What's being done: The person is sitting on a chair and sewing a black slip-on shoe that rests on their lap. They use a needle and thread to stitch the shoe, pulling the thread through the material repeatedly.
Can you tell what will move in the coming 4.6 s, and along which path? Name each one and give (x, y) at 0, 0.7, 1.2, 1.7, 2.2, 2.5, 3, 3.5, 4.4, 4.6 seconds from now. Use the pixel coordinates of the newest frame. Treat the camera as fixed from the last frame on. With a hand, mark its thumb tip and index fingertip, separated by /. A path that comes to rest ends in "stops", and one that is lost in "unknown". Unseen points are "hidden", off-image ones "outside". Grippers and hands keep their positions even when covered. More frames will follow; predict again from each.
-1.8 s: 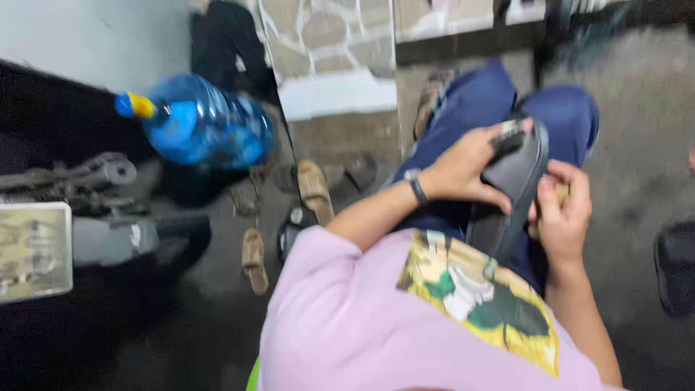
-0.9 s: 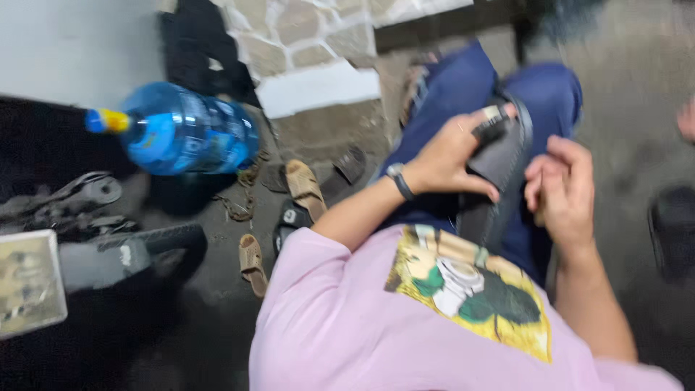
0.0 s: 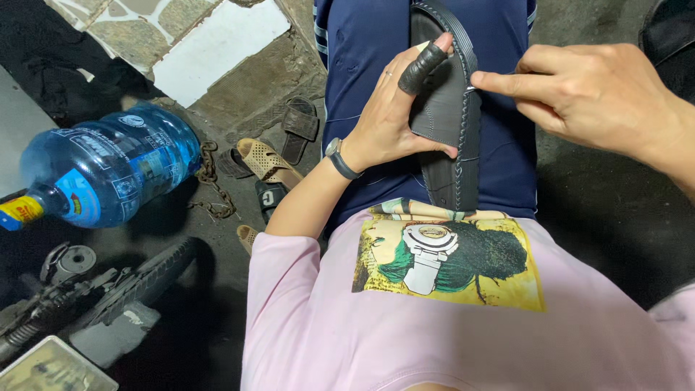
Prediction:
black slip-on sandal: (447, 111) (442, 115) (492, 88) (524, 114) (513, 81) (451, 82) (447, 76) (449, 64) (442, 76) (439, 75)
wooden-handled stitching awl: (484, 88) (586, 86) hidden hidden hidden hidden hidden hidden hidden hidden
thin blue-grey sewing thread: (345, 117) hidden hidden hidden hidden (405, 142) (349, 175) (339, 152) hidden hidden
left hand: (460, 166)/(440, 54) (460, 163)/(457, 51) (447, 169)/(431, 108) (470, 276)/(447, 180) (452, 230)/(437, 159) (405, 153)/(385, 154) (447, 150)/(458, 128) (450, 113)/(452, 103) (447, 119)/(446, 105) (442, 116)/(436, 94)
right hand: (523, 97)/(480, 81) (479, 88)/(478, 94) (545, 108)/(554, 89) (553, 117)/(639, 104) (567, 112)/(594, 64) (516, 67)/(508, 51) (497, 87)/(491, 63) (501, 68)/(505, 71) (503, 91)/(485, 72) (535, 70)/(486, 63)

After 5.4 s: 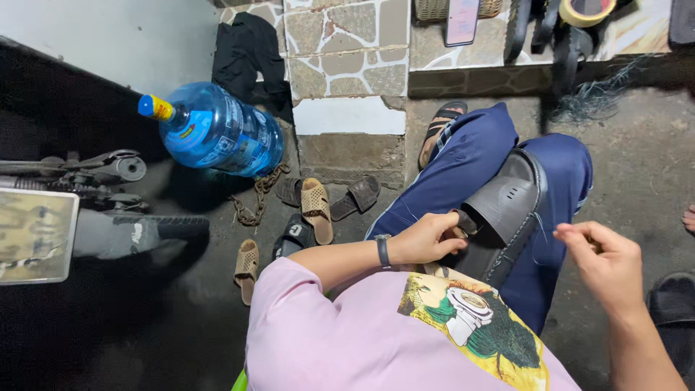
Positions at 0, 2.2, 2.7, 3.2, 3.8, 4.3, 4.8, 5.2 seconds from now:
black slip-on sandal: (506, 213) (506, 213) (500, 219) (502, 215) (515, 213) (517, 214) (489, 233) (489, 233)
wooden-handled stitching awl: hidden hidden (543, 232) (575, 246) (621, 267) (556, 231) (580, 246) (576, 225)
thin blue-grey sewing thread: (541, 225) (518, 256) (595, 292) (449, 196) (614, 315) (653, 336) (463, 214) (458, 213)
left hand: (466, 249)/(452, 245) (470, 217)/(450, 203) (486, 252)/(502, 262) (438, 190)/(439, 150) (508, 274)/(538, 187) (481, 232)/(496, 185) (448, 229)/(433, 220) (443, 225)/(432, 218)
right hand: (567, 237)/(560, 239) (648, 269)/(660, 243) (542, 224)/(528, 202) (549, 234)/(541, 209) (540, 236)/(543, 233) (549, 251)/(551, 221) unknown

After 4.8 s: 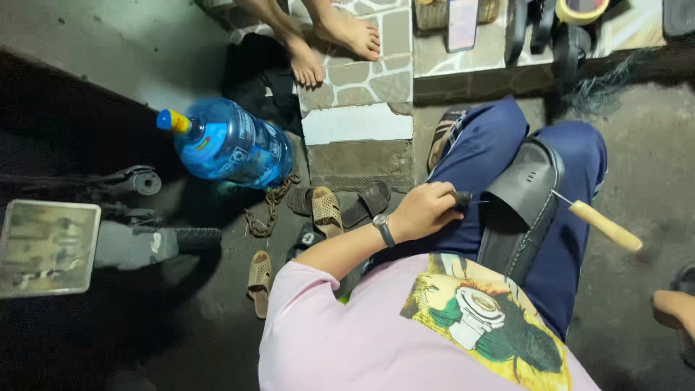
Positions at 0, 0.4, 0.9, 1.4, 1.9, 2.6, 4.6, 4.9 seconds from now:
black slip-on sandal: (521, 204) (521, 204) (521, 204) (521, 204) (522, 190) (524, 186) (522, 182) (522, 180)
wooden-handled stitching awl: (599, 223) (593, 203) (581, 215) (590, 220) stops
thin blue-grey sewing thread: (478, 202) (474, 200) hidden hidden hidden hidden (436, 199) (434, 207)
left hand: (464, 218)/(448, 210) (460, 213)/(448, 207) (480, 218)/(489, 212) (465, 197)/(463, 163) (476, 218)/(469, 201) (478, 219)/(475, 200) unknown

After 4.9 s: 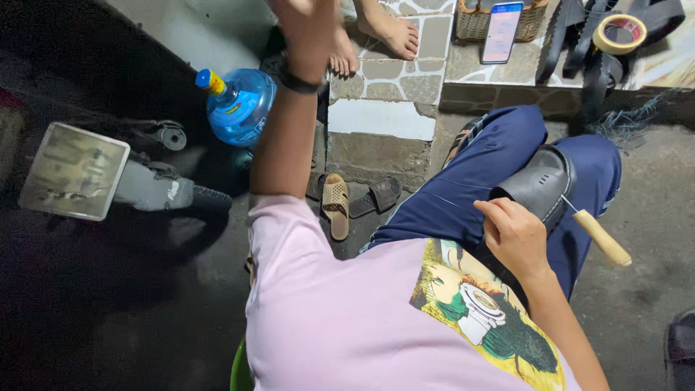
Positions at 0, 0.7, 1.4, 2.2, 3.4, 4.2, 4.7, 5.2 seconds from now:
black slip-on sandal: (536, 191) (529, 210) (529, 210) (509, 206) (521, 219) (521, 219) (518, 219) (520, 209)
wooden-handled stitching awl: (598, 234) (588, 209) hidden hidden hidden hidden (574, 212) (565, 206)
thin blue-grey sewing thread: (447, 199) hidden hidden hidden (580, 209) (602, 191) (548, 215) (470, 178)
left hand: (334, 9)/(324, 13) (501, 204)/(490, 191) (472, 204)/(481, 198) (502, 201)/(506, 194) (473, 221)/(478, 225) (392, 155)/(405, 137) (482, 201)/(484, 217) (455, 166)/(462, 133)
right hand: (492, 223)/(477, 211) (580, 229)/(592, 219) (549, 207)/(552, 191) (556, 203)/(554, 195) (562, 241)/(551, 249) (640, 235)/(654, 199) (564, 211)/(559, 189) (579, 228)/(566, 203)

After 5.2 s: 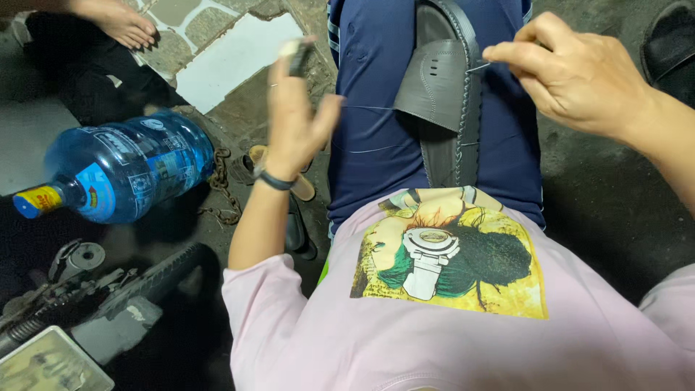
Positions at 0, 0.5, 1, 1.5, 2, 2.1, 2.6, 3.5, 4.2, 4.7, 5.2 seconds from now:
black slip-on sandal: (443, 96) (449, 100) (446, 100) (449, 87) (434, 84) (433, 86) (423, 85) (436, 104) stops
wooden-handled stitching awl: (489, 63) hidden hidden hidden hidden hidden hidden hidden (526, 77) hidden hidden
thin blue-grey sewing thread: (369, 108) (384, 110) (400, 112) (417, 114) hidden hidden hidden hidden (487, 76) (552, 65) hidden
left hand: (343, 105)/(321, 64) (465, 150)/(451, 39) (462, 152)/(453, 51) (394, 153)/(397, 123) (406, 107)/(394, 109) (410, 101)/(392, 98) (396, 109)/(387, 101) (376, 162)/(380, 153) (385, 156)/(394, 152) (365, 149)/(364, 155) (411, 124)/(375, 121)
right hand: (516, 78)/(488, 54) (519, 85)/(489, 68) (478, 90)/(476, 77) (489, 76)/(483, 51) (457, 63)/(438, 33) (459, 60)/(435, 27) (462, 66)/(453, 53) (439, 146)/(453, 166) (517, 77)/(496, 65) unknown

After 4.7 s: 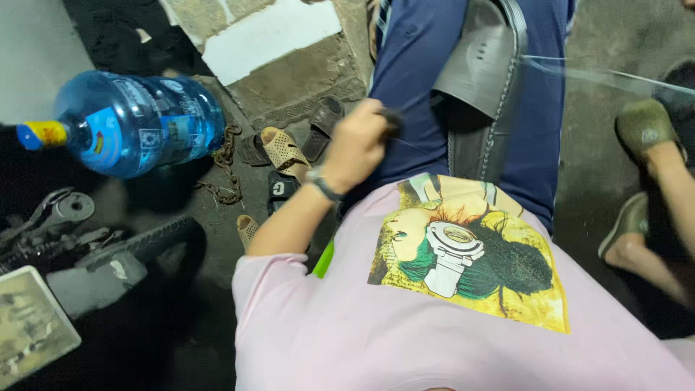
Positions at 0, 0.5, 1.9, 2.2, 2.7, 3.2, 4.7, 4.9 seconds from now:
thin blue-grey sewing thread: (581, 71) hidden (522, 56) hidden hidden hidden hidden hidden
left hand: (387, 133)/(386, 138) (439, 111)/(406, 101) (345, 97)/(330, 94) (469, 170)/(472, 82) (488, 297)/(504, 212) (499, 287)/(543, 233) (488, 168)/(514, 120) (464, 165)/(478, 129)

